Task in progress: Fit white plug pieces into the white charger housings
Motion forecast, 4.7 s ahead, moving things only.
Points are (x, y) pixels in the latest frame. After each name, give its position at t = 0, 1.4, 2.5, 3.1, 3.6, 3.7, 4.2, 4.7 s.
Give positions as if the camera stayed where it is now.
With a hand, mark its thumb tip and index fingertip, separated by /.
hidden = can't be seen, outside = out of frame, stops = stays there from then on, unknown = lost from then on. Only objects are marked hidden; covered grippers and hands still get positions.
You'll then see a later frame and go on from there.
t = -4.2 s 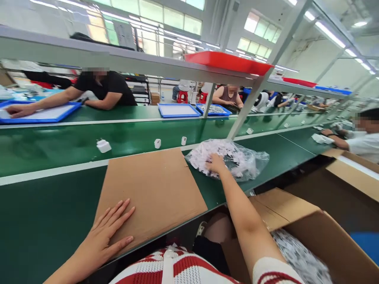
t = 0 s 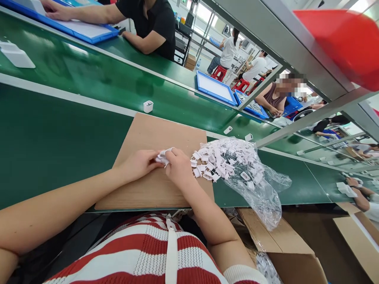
white charger housing: (160, 159) (99, 89) stops
white charger housing: (148, 106) hidden (170, 159) (175, 160) (167, 111) (168, 110) (154, 108) (154, 108)
white charger housing: (228, 129) (228, 129) (228, 129) (228, 129) (228, 129) (228, 129) (183, 118) (190, 159)
white two-pin plug piece: (165, 156) (96, 83) stops
white two-pin plug piece: hidden (201, 176) (176, 159) (181, 158) (169, 107) (169, 107) (156, 104) (156, 104)
white two-pin plug piece: hidden hidden hidden hidden hidden hidden (204, 161) (190, 153)
right hand: (168, 160)/(160, 158) (186, 164)/(188, 156) (177, 159)/(169, 155) (176, 159)/(170, 153) (196, 160)/(190, 158) (197, 159)/(191, 154) (198, 157)/(199, 153) (190, 154)/(187, 146)

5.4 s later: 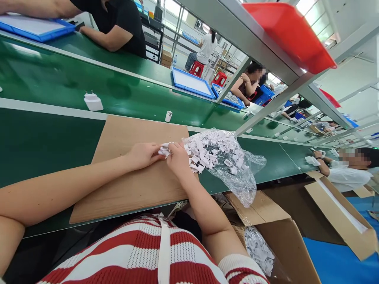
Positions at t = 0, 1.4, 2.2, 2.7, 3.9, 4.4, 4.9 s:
white charger housing: (162, 151) (90, 104) stops
white charger housing: (169, 116) (159, 145) (157, 151) (156, 152) (126, 103) stops
white two-pin plug piece: (166, 148) (87, 98) stops
white two-pin plug piece: hidden (176, 151) (163, 149) (160, 150) (124, 97) stops
left hand: (165, 156)/(160, 156) (164, 149)/(158, 143) (163, 158)/(162, 151) (162, 157)/(161, 153) unknown
right hand: (171, 154)/(164, 151) (175, 150)/(177, 148) (167, 154)/(159, 149) (165, 154)/(156, 150) (175, 146)/(180, 140) (164, 150)/(162, 142) (172, 153)/(162, 141)

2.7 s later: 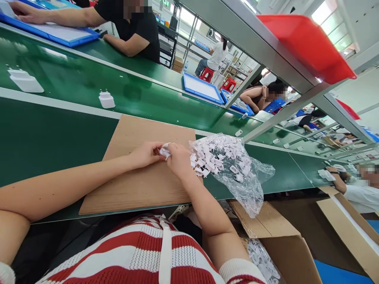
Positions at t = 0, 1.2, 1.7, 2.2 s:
white charger housing: (162, 151) (138, 103) stops
white two-pin plug piece: (166, 150) (136, 97) stops
right hand: (171, 154)/(164, 150) (182, 147)/(187, 142) (170, 151)/(169, 142) (178, 154)/(170, 142)

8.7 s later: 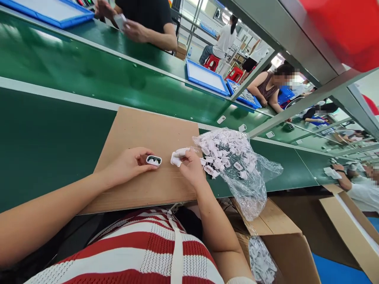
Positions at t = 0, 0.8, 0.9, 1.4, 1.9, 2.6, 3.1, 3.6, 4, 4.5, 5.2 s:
white charger housing: (153, 161) (149, 159) (150, 158) (151, 160) (153, 156) (152, 159) (160, 140) (154, 92) (138, 93) stops
white charger housing: (221, 119) (221, 119) (221, 119) (221, 119) (221, 119) (221, 119) (221, 119) (221, 119) (172, 105) (166, 147) (162, 154)
white two-pin plug piece: (176, 159) (154, 157) (155, 156) (155, 157) (158, 153) (156, 157) (161, 135) (154, 88) (138, 87) stops
white two-pin plug piece: hidden hidden hidden hidden hidden hidden hidden (205, 164) (206, 171) (195, 171) (165, 153)
left hand: (159, 166)/(157, 158) (157, 164)/(157, 160) (158, 164)/(158, 158) (155, 164)/(152, 167) (156, 164)/(157, 154) (157, 164)/(159, 151) (162, 142)/(155, 140) (164, 92)/(155, 84) (172, 108)/(172, 102) (167, 152)/(170, 142) (169, 161)/(168, 152)
right hand: (173, 159)/(174, 156) (163, 161)/(155, 162) (164, 160)/(155, 162) (163, 161)/(153, 160) (166, 160)/(157, 160) (163, 160)/(154, 159) (180, 158)/(178, 150) (196, 163)/(198, 152) (195, 160)/(192, 156) (182, 163)/(183, 160) (172, 156)/(165, 152)

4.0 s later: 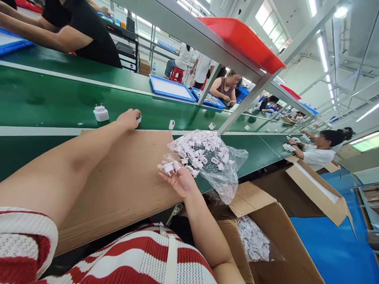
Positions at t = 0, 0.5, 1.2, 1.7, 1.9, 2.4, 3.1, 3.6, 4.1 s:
white charger housing: (138, 118) (137, 158) (133, 165) (132, 165) (135, 166) (110, 122) (87, 117) stops
white charger housing: (172, 125) (172, 125) (172, 125) (172, 125) (172, 125) (172, 125) (123, 125) (143, 166) (139, 162)
white two-pin plug piece: (169, 167) (164, 171) (133, 163) (132, 162) (136, 162) (110, 119) (86, 113) stops
white two-pin plug piece: hidden hidden hidden hidden hidden hidden (173, 164) (157, 170) (155, 163)
left hand: (142, 121)/(141, 116) (143, 164)/(146, 154) (146, 171)/(144, 163) (146, 171)/(144, 164) (145, 170)/(136, 174) (125, 126)/(118, 127) (129, 125)/(123, 121) (150, 170)/(149, 165) (150, 166)/(149, 162)
right hand: (171, 163)/(168, 161) (160, 170)/(161, 167) (149, 166)/(141, 164) (150, 166)/(140, 164) (149, 167)/(140, 166) (185, 162)/(183, 159) (171, 161)/(173, 158) (160, 177)/(154, 172) (159, 162)/(155, 164)

